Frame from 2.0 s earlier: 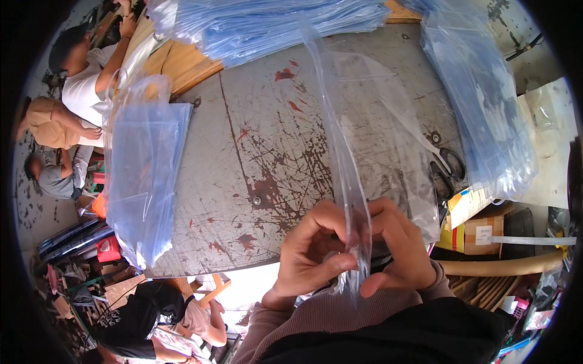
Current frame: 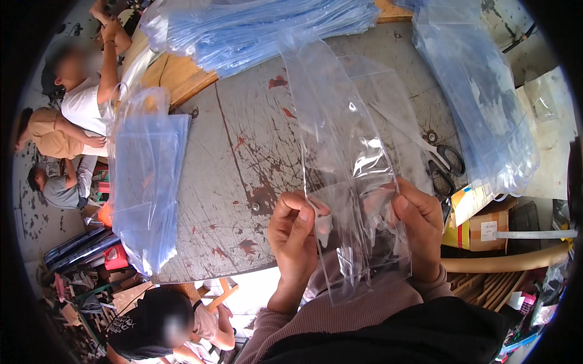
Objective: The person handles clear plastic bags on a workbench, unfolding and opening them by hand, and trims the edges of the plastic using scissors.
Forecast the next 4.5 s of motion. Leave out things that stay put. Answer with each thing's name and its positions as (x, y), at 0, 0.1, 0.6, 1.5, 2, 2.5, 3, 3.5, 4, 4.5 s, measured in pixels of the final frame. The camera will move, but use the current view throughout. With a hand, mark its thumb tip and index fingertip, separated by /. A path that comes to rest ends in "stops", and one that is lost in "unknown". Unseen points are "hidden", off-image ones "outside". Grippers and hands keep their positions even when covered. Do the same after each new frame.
clear plastic bag: (357, 168) (367, 159) (442, 129) (478, 102) (486, 105) hidden hidden hidden hidden hidden
clear plastic bag: (148, 189) (148, 189) (148, 189) (145, 186) (157, 194) (248, 180) (260, 171) stops
left hand: (302, 214)/(309, 216) (334, 243)/(335, 209) (337, 218)/(327, 164) (169, 204)/(160, 186) (195, 226)/(191, 210) (348, 246)/(334, 244) (373, 221)/(351, 221) (370, 225)/(354, 220) (351, 232)/(350, 217) (339, 231)/(344, 211)
right hand: (398, 194)/(391, 223) (409, 236)/(383, 220) (492, 202)/(485, 166) (507, 188)/(510, 133) (506, 216)/(497, 148) (354, 222)/(343, 192) (369, 202)/(355, 181) (366, 209)/(356, 182) (369, 202)/(358, 179) (370, 200)/(359, 179)

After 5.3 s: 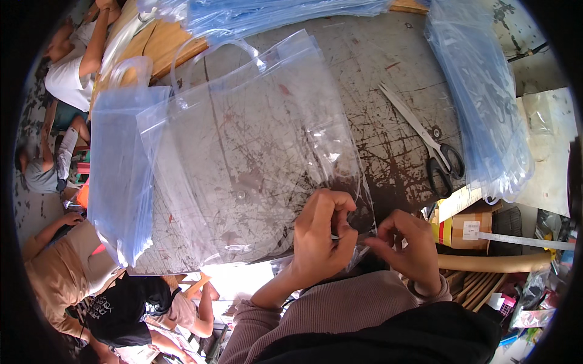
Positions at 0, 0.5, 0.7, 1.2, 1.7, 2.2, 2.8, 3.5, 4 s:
clear plastic bag: (252, 157) (253, 157) (252, 158) (253, 159) (255, 161) (350, 142) (370, 142) (390, 147) (385, 151)
left hand: (340, 222)/(346, 206) (335, 222)/(348, 206) (335, 221)/(349, 206) (335, 221)/(348, 206) (357, 229)/(355, 214) (372, 247)/(371, 232) (273, 209)/(268, 182) (351, 250)/(364, 220) (313, 221)/(303, 181)
right hand: (364, 244)/(383, 235) (380, 232)/(374, 239) (379, 231)/(373, 239) (380, 230)/(373, 239) (390, 218)/(380, 213) (452, 177)/(444, 163) (378, 212)/(381, 181) (368, 202)/(357, 213) (387, 205)/(382, 223)

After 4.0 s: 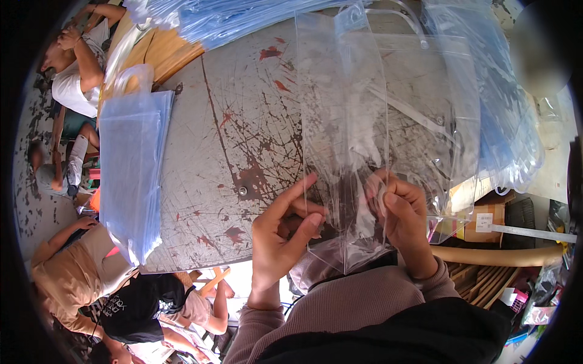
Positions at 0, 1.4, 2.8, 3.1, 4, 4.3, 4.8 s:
clear plastic bag: (384, 141) (392, 138) (393, 143) (393, 143) (381, 140) (307, 139) (179, 162)
left hand: (314, 215)/(303, 175) (339, 250)/(319, 230) (343, 266)/(308, 223) (343, 264)/(306, 221) (318, 245)/(299, 223) (265, 294)/(246, 286) (360, 284)/(375, 287)
right hand: (388, 196)/(385, 216) (400, 189)/(394, 209) (403, 189)/(387, 195) (403, 189)/(387, 196) (339, 275)/(336, 212) (294, 314)/(262, 249) (314, 318)/(272, 279)

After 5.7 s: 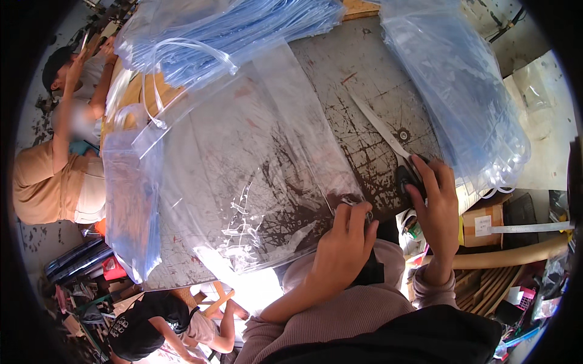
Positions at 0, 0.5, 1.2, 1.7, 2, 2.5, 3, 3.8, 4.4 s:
clear plastic bag: (253, 164) (259, 174) (259, 175) (259, 175) (260, 175) (255, 187) (267, 177) stops
black-handled scissors: (401, 155) (414, 192) (384, 231) (384, 232) (385, 230) (383, 239) (384, 232) (383, 231) (382, 228)
left hand: (371, 226)/(367, 208) (357, 243)/(350, 222) (362, 236)/(342, 238) (363, 234)/(343, 237) (363, 239)/(344, 234) (335, 206)/(339, 169) (361, 190)/(363, 166) (358, 181)/(367, 157) (359, 177)/(370, 153)
right hand: (415, 187)/(418, 158) (411, 235)/(427, 192) (392, 259)/(402, 237) (396, 264)/(404, 240) (388, 260)/(400, 240) (388, 279)/(384, 263) (381, 271)/(385, 253) (379, 274)/(388, 247) (382, 279)/(388, 252)

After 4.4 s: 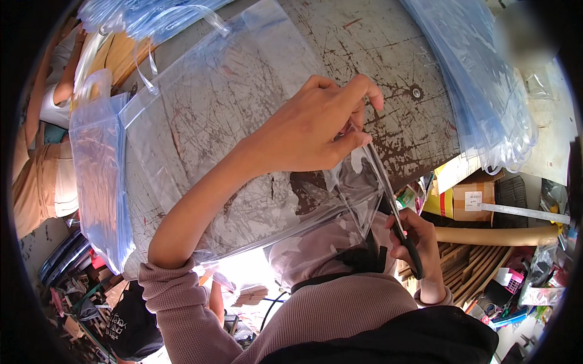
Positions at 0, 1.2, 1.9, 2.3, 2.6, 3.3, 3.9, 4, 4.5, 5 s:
black-handled scissors: (390, 200) (390, 195) (393, 192) (426, 148) (420, 122) (413, 113) stops
left hand: (362, 138)/(377, 110) (357, 116)/(372, 89) (352, 107)/(373, 65) (351, 133)/(377, 84) (352, 212)/(380, 201) (342, 242)/(358, 235) (343, 250)/(352, 245) (343, 247)/(351, 242) (350, 232)/(369, 218) (341, 216)/(337, 226)
right hand: (385, 258)/(389, 226) (388, 255)/(389, 221) (396, 249)/(399, 216) (416, 190)/(440, 156) (421, 158)/(431, 129) (377, 221)/(380, 213) (384, 2)/outside outside unknown

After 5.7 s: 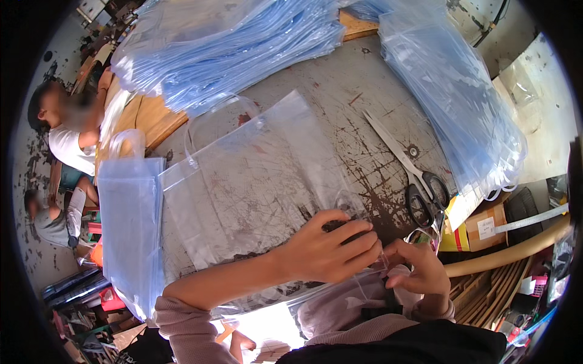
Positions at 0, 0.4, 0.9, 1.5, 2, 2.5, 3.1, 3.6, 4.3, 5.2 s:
clear plastic bag: (264, 202) (262, 208) (405, 166) (461, 99) (460, 100) (460, 100) hidden hidden hidden hidden
clear plastic bag: hidden hidden hidden (129, 251) (126, 255) (136, 256) (293, 258) (283, 235) (285, 232) (282, 230)
left hand: (361, 248)/(371, 244) (357, 232)/(371, 219) (274, 110)/(265, 108) (432, 61)/(414, 51) (154, 191)/(137, 177) (169, 234)/(167, 237) (332, 168)/(322, 191) (348, 208)/(341, 204) (321, 221)/(338, 218) (336, 228)/(366, 218)
right hand: (381, 280)/(384, 260) (376, 269)/(376, 251) (512, 212)/(518, 198) (469, 225)/(468, 216) (432, 223)/(429, 219) (414, 234)/(411, 229) (366, 257)/(361, 230) (374, 250)/(364, 239) (372, 249)/(364, 231) (370, 245)/(375, 235)

